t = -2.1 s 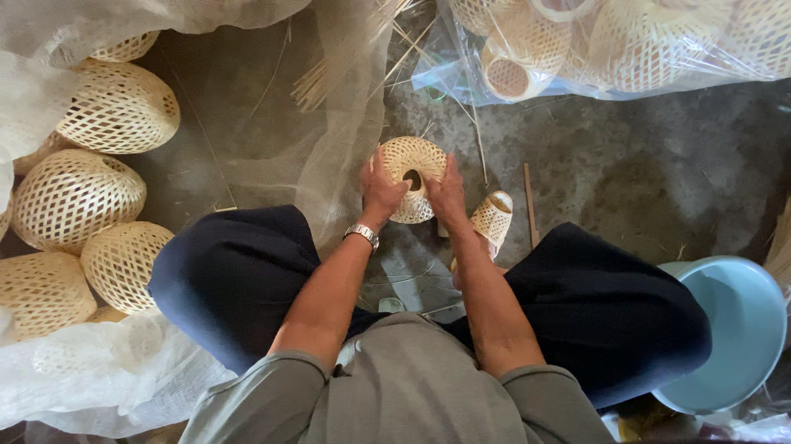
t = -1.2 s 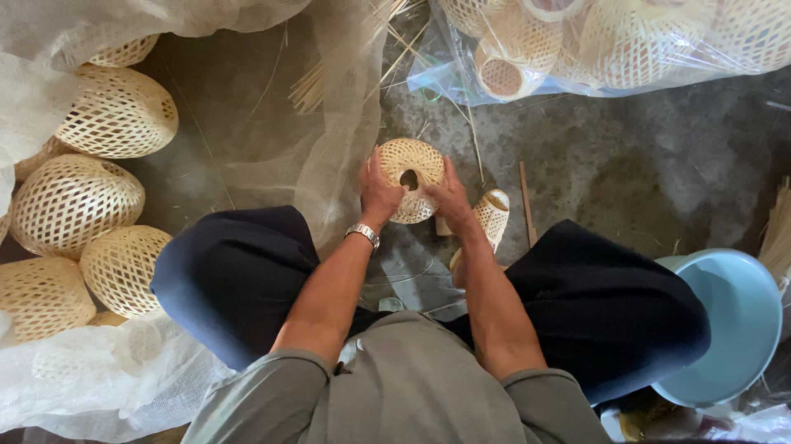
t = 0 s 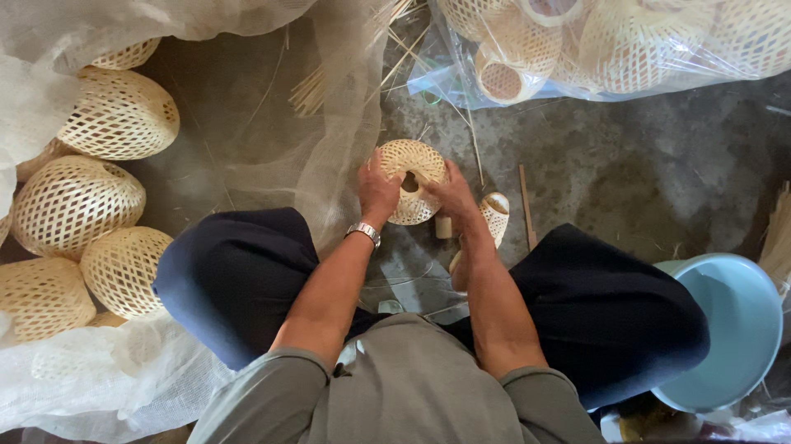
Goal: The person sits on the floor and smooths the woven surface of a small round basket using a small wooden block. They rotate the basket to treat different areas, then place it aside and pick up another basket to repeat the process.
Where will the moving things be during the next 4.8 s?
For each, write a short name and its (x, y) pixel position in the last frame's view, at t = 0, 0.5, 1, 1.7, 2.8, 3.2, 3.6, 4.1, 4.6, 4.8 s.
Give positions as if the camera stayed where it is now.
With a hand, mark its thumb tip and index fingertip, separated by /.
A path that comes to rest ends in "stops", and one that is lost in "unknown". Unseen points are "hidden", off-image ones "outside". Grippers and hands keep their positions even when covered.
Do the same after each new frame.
right hand: (420, 182)/(442, 163) (419, 182)/(439, 154) (416, 180)/(439, 148) (415, 182)/(435, 152) (418, 190)/(437, 174) (411, 191)/(444, 175) (424, 188)/(439, 172) (421, 188)/(439, 175) (414, 187)/(439, 157) (410, 184)/(423, 154)

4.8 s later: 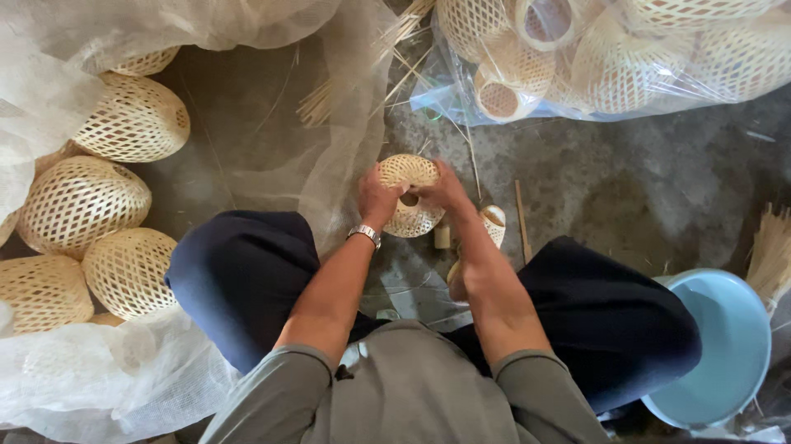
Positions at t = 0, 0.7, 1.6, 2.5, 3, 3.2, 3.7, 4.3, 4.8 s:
small round woven bamboo basket: (409, 195) (459, 143) (490, 132) (507, 134) (485, 143) (460, 149) (433, 110) (419, 130) (420, 127)
small cylindrical wooden block: (442, 237) (442, 237) (442, 237) (442, 237) (442, 237) (442, 237) (462, 212) (499, 168) (497, 161)
left hand: (409, 184)/(378, 160) (451, 140)/(410, 102) (439, 125)/(425, 81) (481, 166)/(443, 94) (425, 139)/(409, 110) (409, 144)/(421, 124) (354, 123)/(390, 106) (339, 122)/(385, 102) (341, 120)/(383, 96)
right hand: (410, 192)/(423, 163) (475, 152)/(515, 111) (568, 143)/(550, 118) (591, 151)/(575, 115) (565, 148)/(540, 128) (536, 146)/(514, 123) (425, 220)/(440, 205) (478, 171)/(483, 161) (501, 190)/(567, 144)

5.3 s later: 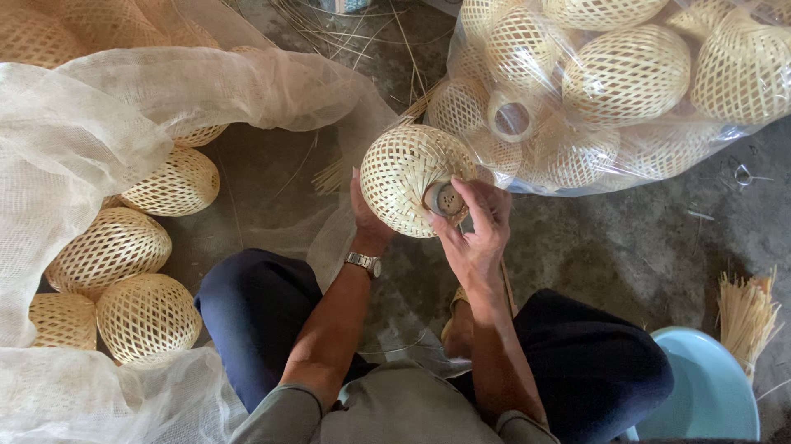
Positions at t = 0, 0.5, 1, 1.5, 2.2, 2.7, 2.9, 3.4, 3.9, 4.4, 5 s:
small round woven bamboo basket: (418, 180) (413, 181) (413, 186) (407, 181) (412, 166) (433, 162) (445, 154) (503, 75) hidden hidden hidden
small cylindrical wooden block: (447, 200) (434, 206) (433, 210) (470, 208) (410, 304) (403, 303) stops
left hand: (354, 171)/(389, 157) (354, 170)/(391, 158) (360, 179)/(382, 165) (351, 175)/(385, 159) (346, 166)/(382, 151) (358, 153)/(392, 141) (359, 140)/(401, 124) (333, 83)/(396, 60) (265, 145)/(283, 112) (226, 270)/(237, 257) (226, 263)/(204, 255)
right hand: (432, 210)/(456, 180) (412, 222)/(433, 189) (413, 227)/(433, 194) (471, 227)/(516, 197) (394, 277)/(402, 269) (449, 231)/(509, 166) (446, 230)/(520, 153) (472, 193)/(610, 106) outside (546, 250)/(551, 217) (530, 228)/(522, 198)

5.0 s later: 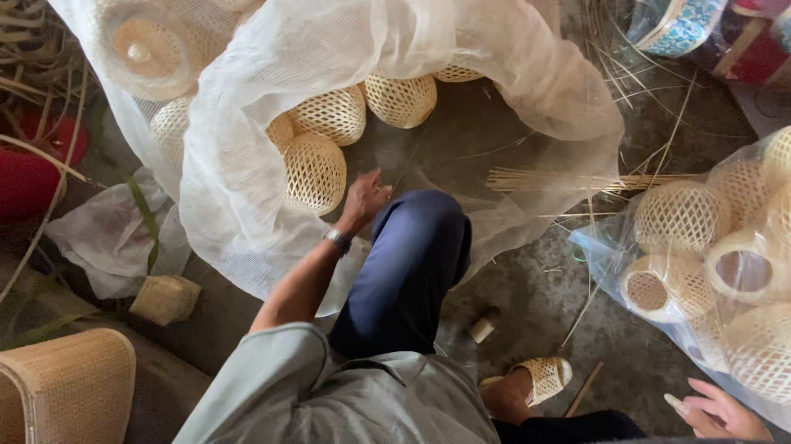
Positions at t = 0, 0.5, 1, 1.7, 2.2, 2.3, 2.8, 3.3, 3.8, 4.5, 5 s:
oval woven bamboo basket: (400, 97) (400, 97) (410, 105) (632, 200) (712, 282) (711, 285) (756, 263) outside hidden hidden hidden
wide-mouthed woven bamboo basket: (459, 73) (459, 73) (459, 73) (459, 73) (459, 73) (459, 73) (459, 73) (459, 73) (459, 73) (459, 73) (463, 137)
left hand: (389, 189)/(379, 170) (419, 145)/(422, 132) (428, 133)/(433, 115) (563, 234)/(597, 197) (614, 328)/(726, 242) (614, 331)/(728, 245) (672, 209)/(689, 161) (655, 183)/(656, 185) (532, 173)/(559, 158) (437, 182)/(443, 136) (447, 147)/(460, 119)
right hand: (666, 396)/(676, 362) (698, 408)/(735, 395) outside/(730, 441) (667, 302)/(655, 277) (720, 319)/(696, 267) (718, 321)/(697, 270) (730, 351)/(766, 318) (731, 327)/outside outside outside outside

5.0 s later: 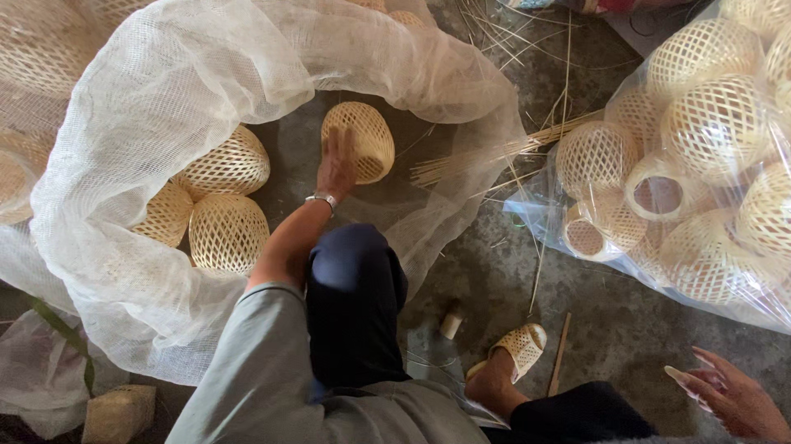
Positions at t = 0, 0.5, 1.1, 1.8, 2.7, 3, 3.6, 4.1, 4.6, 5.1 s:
small cylindrical wooden block: (451, 324) (451, 324) (451, 324) (451, 324) (451, 324) (451, 324) (451, 324) (451, 324) (456, 315) (645, 286)
wide-mouthed woven bamboo basket: (358, 142) (561, 184) (676, 227) (633, 262) outside (710, 288) (601, 258) (583, 208) (595, 175) (648, 211)
left hand: (352, 154)/(352, 123) (440, 126)/(458, 120) (540, 181)/(560, 159) (510, 103)/(532, 127) (506, 121)/(532, 140) (505, 141)/(541, 136) (549, 274)/(595, 169) (442, 105)/(481, 107) (450, 55)/(518, 79) (446, 55)/(504, 86)
right hand: (677, 370)/(692, 345) (608, 308)/(618, 267) (656, 311)/(753, 273) (536, 310)/(660, 320) (605, 254)/(595, 220) (619, 257)/(590, 205) (625, 281)/(611, 242) (480, 291)/(488, 297) (449, 314)/(464, 288) (626, 288)/(655, 276)

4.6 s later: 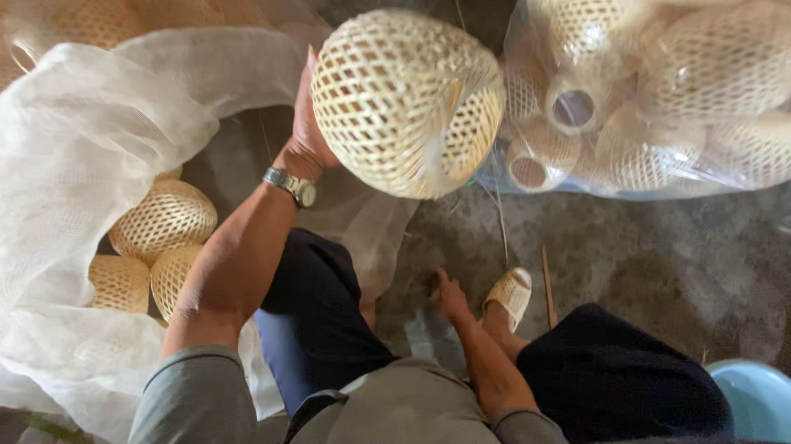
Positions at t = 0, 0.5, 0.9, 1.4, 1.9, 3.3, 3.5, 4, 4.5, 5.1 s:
small cylindrical wooden block: (435, 289) (557, 200) (593, 240) hidden hidden (601, 279) (596, 258) (578, 220) (600, 233) hidden
wide-mouthed woven bamboo basket: (408, 105) (399, 112) (412, 123) (443, 172) (491, 230) (537, 321) (529, 316) (533, 295) (524, 316) (530, 290)
left hand: (304, 50)/(377, 52) (306, 52)/(373, 62) (324, 57)/(390, 73) (377, 85)/(423, 106) (437, 185)/(473, 127) (568, 369)/(657, 301) (568, 343)/(646, 279) (559, 294)/(634, 216) (554, 296)/(619, 219) (552, 218)/(589, 157)
right hand: (433, 292)/(440, 263) (552, 206)/(576, 187) (546, 232)/(574, 199) (471, 220)/(474, 193) (472, 211)/(477, 180) (540, 253)/(557, 214) (537, 254)/(555, 215) (535, 248)/(555, 207) (534, 247)/(555, 204) (504, 244)/(522, 200)

